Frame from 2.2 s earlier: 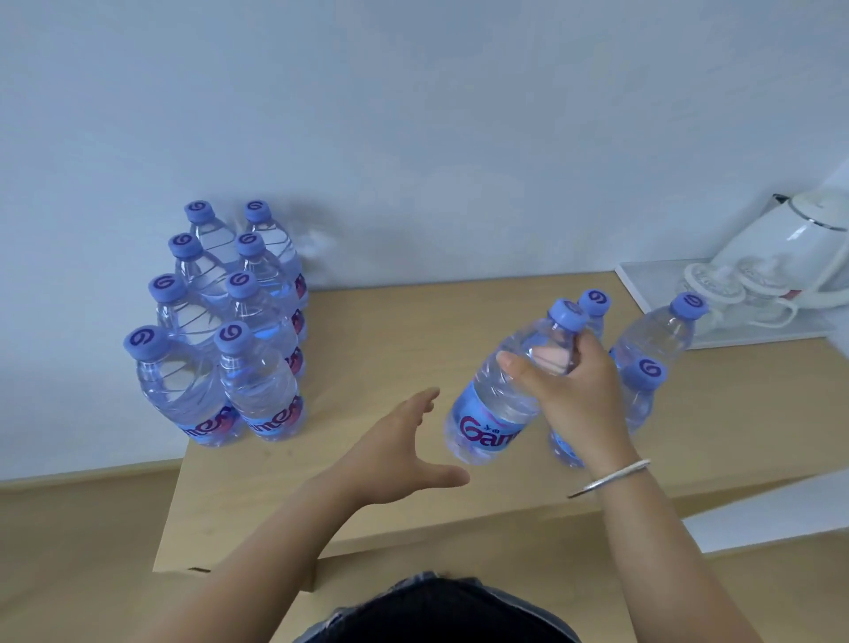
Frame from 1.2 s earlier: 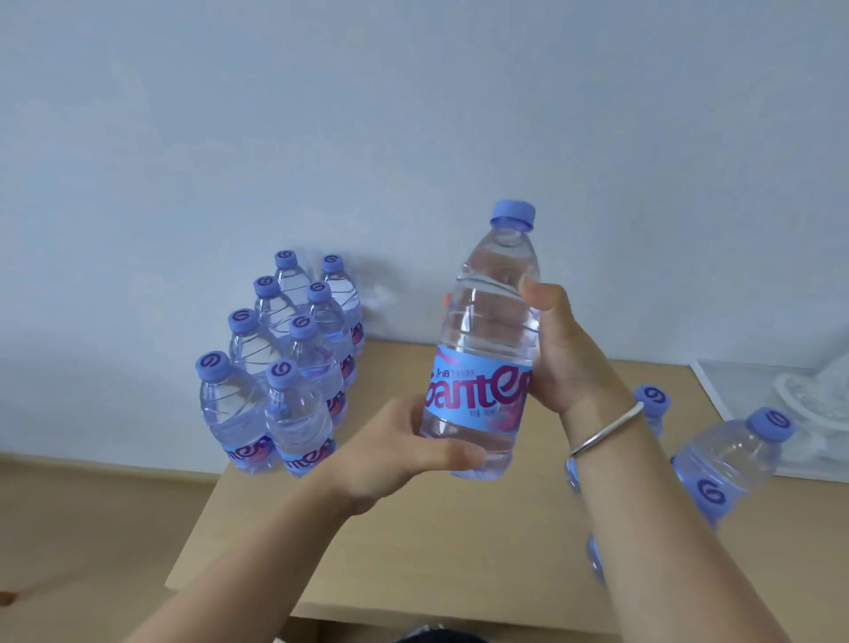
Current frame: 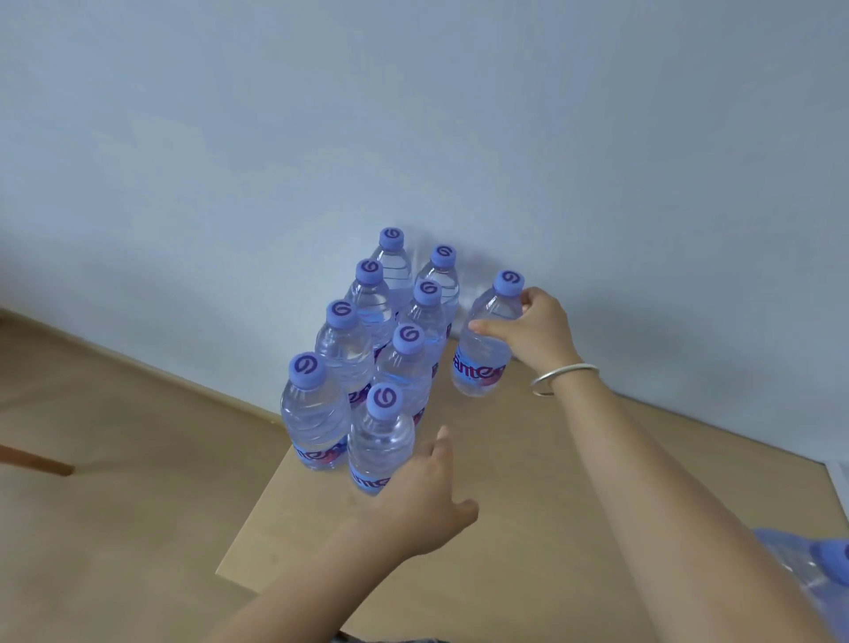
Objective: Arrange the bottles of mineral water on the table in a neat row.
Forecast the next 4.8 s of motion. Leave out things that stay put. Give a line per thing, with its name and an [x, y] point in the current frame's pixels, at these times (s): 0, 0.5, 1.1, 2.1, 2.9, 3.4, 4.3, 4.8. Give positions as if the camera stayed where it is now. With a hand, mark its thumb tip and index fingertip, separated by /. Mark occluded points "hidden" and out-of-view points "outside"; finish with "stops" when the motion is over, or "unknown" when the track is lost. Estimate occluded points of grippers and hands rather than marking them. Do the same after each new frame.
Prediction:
clear water bottle with blue cap and label: [487, 337] [484, 320] [479, 319] [482, 312] stops
clear water bottle with blue cap and label: [800, 570] [800, 570] [800, 570] [778, 590] outside outside outside [648, 446]
left hand: [474, 494]/[446, 415] [479, 480]/[460, 450] [487, 496]/[467, 459] [690, 579]/[674, 506] [776, 634]/[740, 497] outside/[836, 562] outside/[813, 574] [607, 563]/[598, 496]
right hand: [470, 321]/[501, 307] [469, 306]/[494, 301] [464, 304]/[495, 295] [775, 558]/[825, 546] outside outside outside/[819, 328] [641, 341]/[623, 330]

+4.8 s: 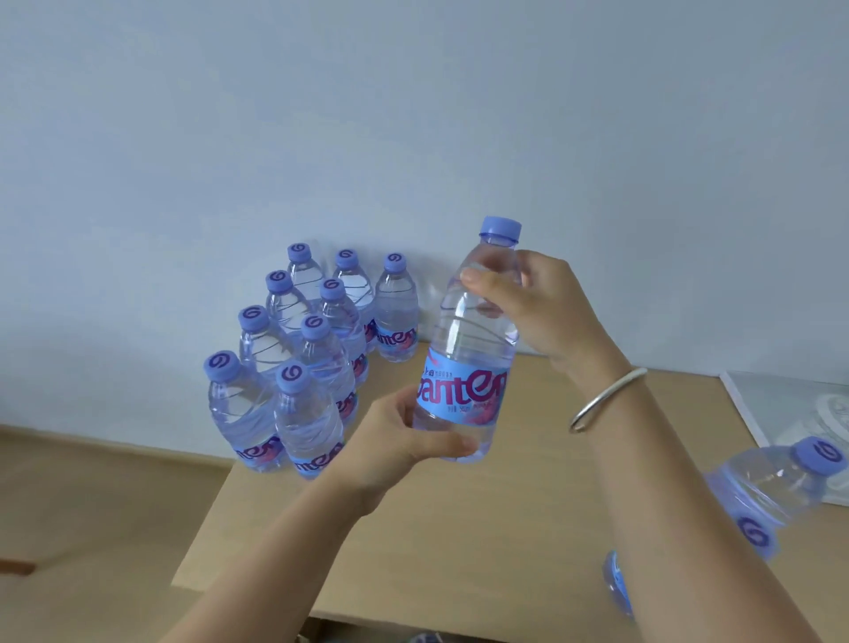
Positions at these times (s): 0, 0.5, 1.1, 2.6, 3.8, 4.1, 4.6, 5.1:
clear water bottle with blue cap and label: [472, 345] [395, 331] [383, 338] [388, 318] stops
clear water bottle with blue cap and label: [650, 570] [650, 570] [650, 570] [650, 570] [615, 394] [591, 339] [524, 309] [473, 327]
left hand: [475, 453]/[471, 409] [421, 458]/[392, 406] [419, 442]/[407, 414] [594, 537]/[580, 487] [594, 505]/[583, 434] [560, 466]/[583, 432] [535, 440]/[527, 379] [486, 452]/[507, 400]
right hand: [457, 269]/[467, 273] [381, 327]/[383, 299] [376, 335]/[376, 308] [704, 456]/[710, 425] [623, 338]/[637, 336] [636, 262]/[620, 238] [537, 237]/[528, 229] [483, 247]/[462, 239]

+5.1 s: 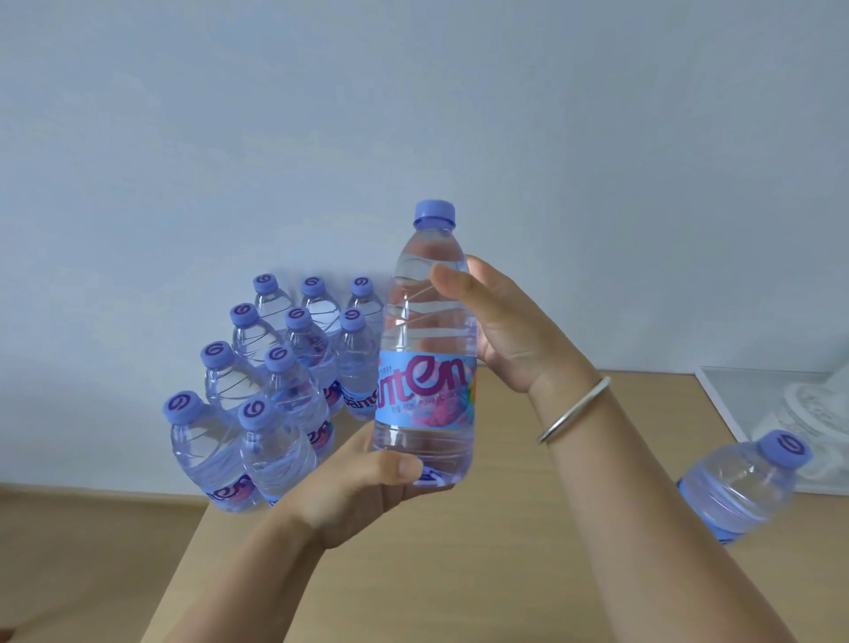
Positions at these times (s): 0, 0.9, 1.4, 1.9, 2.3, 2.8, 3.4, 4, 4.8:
clear water bottle with blue cap and label: [428, 349] [365, 394] [351, 406] [354, 408] [354, 409] [353, 409] [348, 397] stops
clear water bottle with blue cap and label: [738, 489] [738, 489] [738, 489] [738, 489] [738, 489] [738, 489] [738, 489] [725, 494] [631, 442]
left hand: [437, 479]/[464, 422] [401, 489]/[376, 446] [376, 503]/[347, 472] [377, 496]/[360, 462] [390, 489]/[372, 461] [387, 500]/[363, 472] [393, 490]/[369, 474] [488, 479]/[466, 454] [553, 525]/[518, 435]
right hand: [426, 271]/[412, 262] [327, 381]/[350, 367] [322, 411]/[336, 382] [328, 412]/[343, 367] [412, 443]/[432, 416] [378, 442]/[365, 432] [391, 425]/[384, 420] [701, 440]/[800, 434] [641, 374]/[656, 393]

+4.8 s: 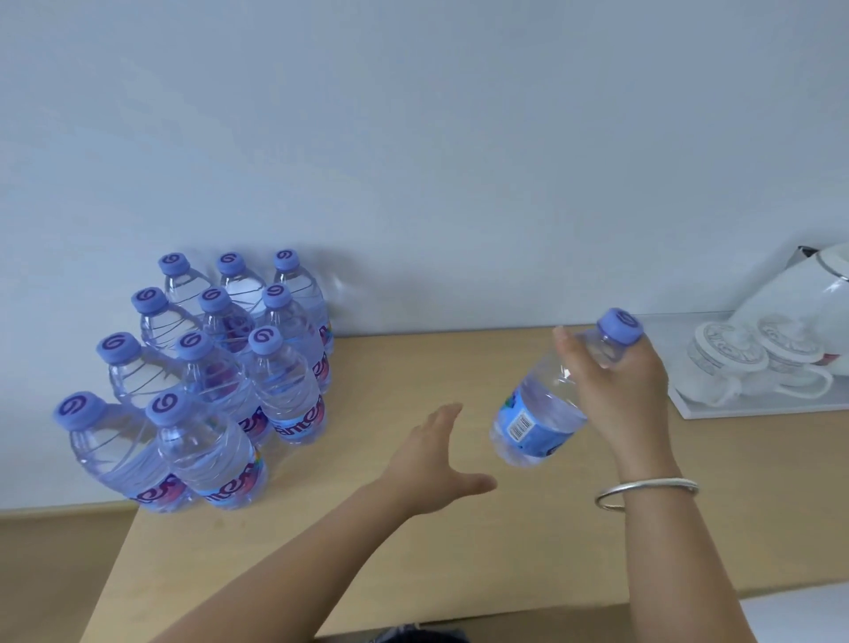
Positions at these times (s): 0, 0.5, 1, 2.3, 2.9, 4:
clear water bottle with blue cap and label: [561, 391] [406, 363] [363, 356] [284, 428] [275, 440] [262, 451]
left hand: [492, 477]/[458, 397] [412, 504]/[417, 457] [388, 487]/[371, 420] [301, 502]/[282, 470] [288, 513]/[296, 468] [153, 566]/[170, 533]
right hand: [562, 326]/[577, 343] [385, 284]/[393, 272] [326, 269]/[357, 261] [221, 410]/[245, 373] [228, 442]/[257, 391] [242, 503]/[291, 427]

